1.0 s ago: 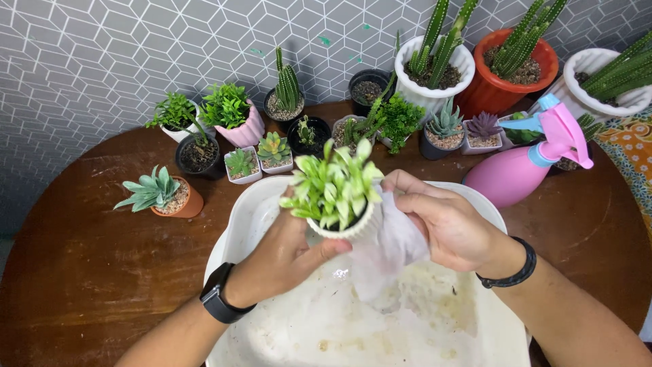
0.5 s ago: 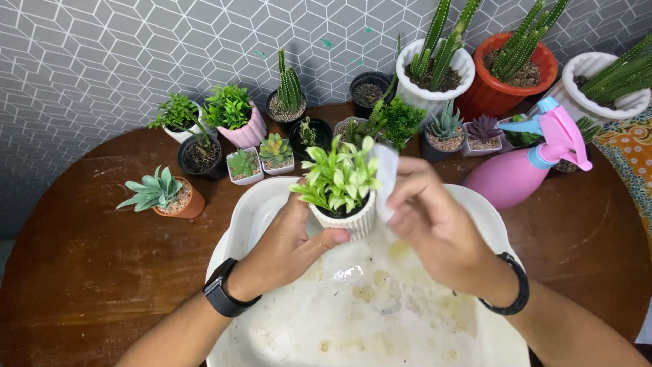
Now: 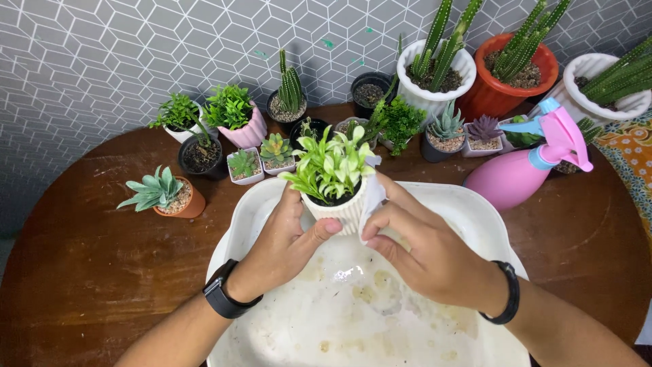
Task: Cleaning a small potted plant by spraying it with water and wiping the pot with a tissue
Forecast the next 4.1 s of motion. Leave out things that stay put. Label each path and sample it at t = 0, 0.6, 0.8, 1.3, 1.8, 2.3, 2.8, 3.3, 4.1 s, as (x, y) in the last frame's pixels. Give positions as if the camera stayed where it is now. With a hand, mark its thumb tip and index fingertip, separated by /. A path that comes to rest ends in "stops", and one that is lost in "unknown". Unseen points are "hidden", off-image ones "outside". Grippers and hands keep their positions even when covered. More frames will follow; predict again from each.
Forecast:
leafy plant in white ribbed pot: (334, 183) (344, 193) (348, 197) (348, 198) (296, 155) (298, 155) (301, 158) stops
white tissue: (372, 199) (370, 226) (376, 225) (390, 204) (427, 184) (439, 209) hidden hidden hidden
left hand: (336, 220)/(326, 175) (338, 235)/(340, 186) (343, 237)/(343, 189) (342, 235)/(345, 185) (297, 186)/(286, 141) (302, 189)/(286, 148) (310, 193)/(293, 151) stops
right hand: (372, 239)/(368, 241) (361, 253)/(389, 206) (364, 248)/(393, 202) (372, 233)/(402, 183) (449, 175)/(431, 154) (417, 173)/(423, 196) (428, 160)/(452, 209) (426, 165)/(447, 216) (410, 200)/(442, 234)

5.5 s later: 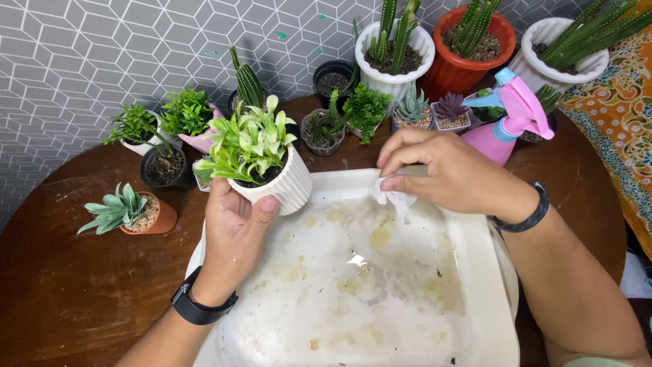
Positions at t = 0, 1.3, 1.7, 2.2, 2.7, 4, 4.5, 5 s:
leafy plant in white ribbed pot: (260, 159) (269, 165) (267, 163) (242, 141) (353, 212) (392, 182) stops
white tissue: (395, 194) (369, 177) (371, 184) (342, 177) stops
left hand: (271, 195)/(249, 151) (280, 203)/(255, 154) (281, 202)/(252, 148) (247, 182)/(228, 128) (345, 264)/(340, 195) (281, 153)/(249, 124) (273, 151)/(260, 144) (283, 145)/(269, 143)
right hand: (379, 185)/(381, 188) (372, 157)/(375, 151) (370, 190)/(365, 171) (382, 170)/(381, 141) (371, 280)/(430, 115) (398, 217)/(458, 107) (397, 218)/(455, 110) (397, 220)/(453, 112)

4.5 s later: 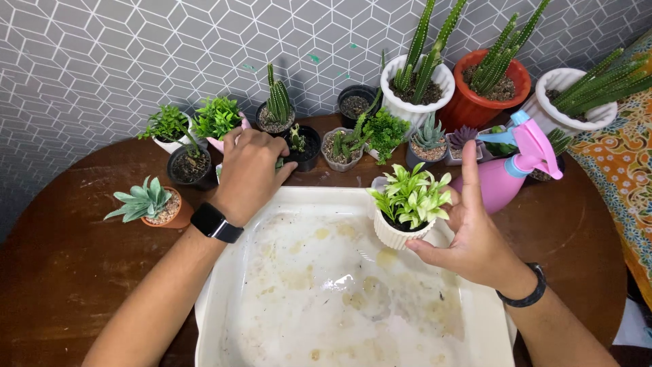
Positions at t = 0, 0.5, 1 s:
left hand: (295, 164)/(284, 156) (304, 159)/(292, 156) (295, 151)/(292, 157)

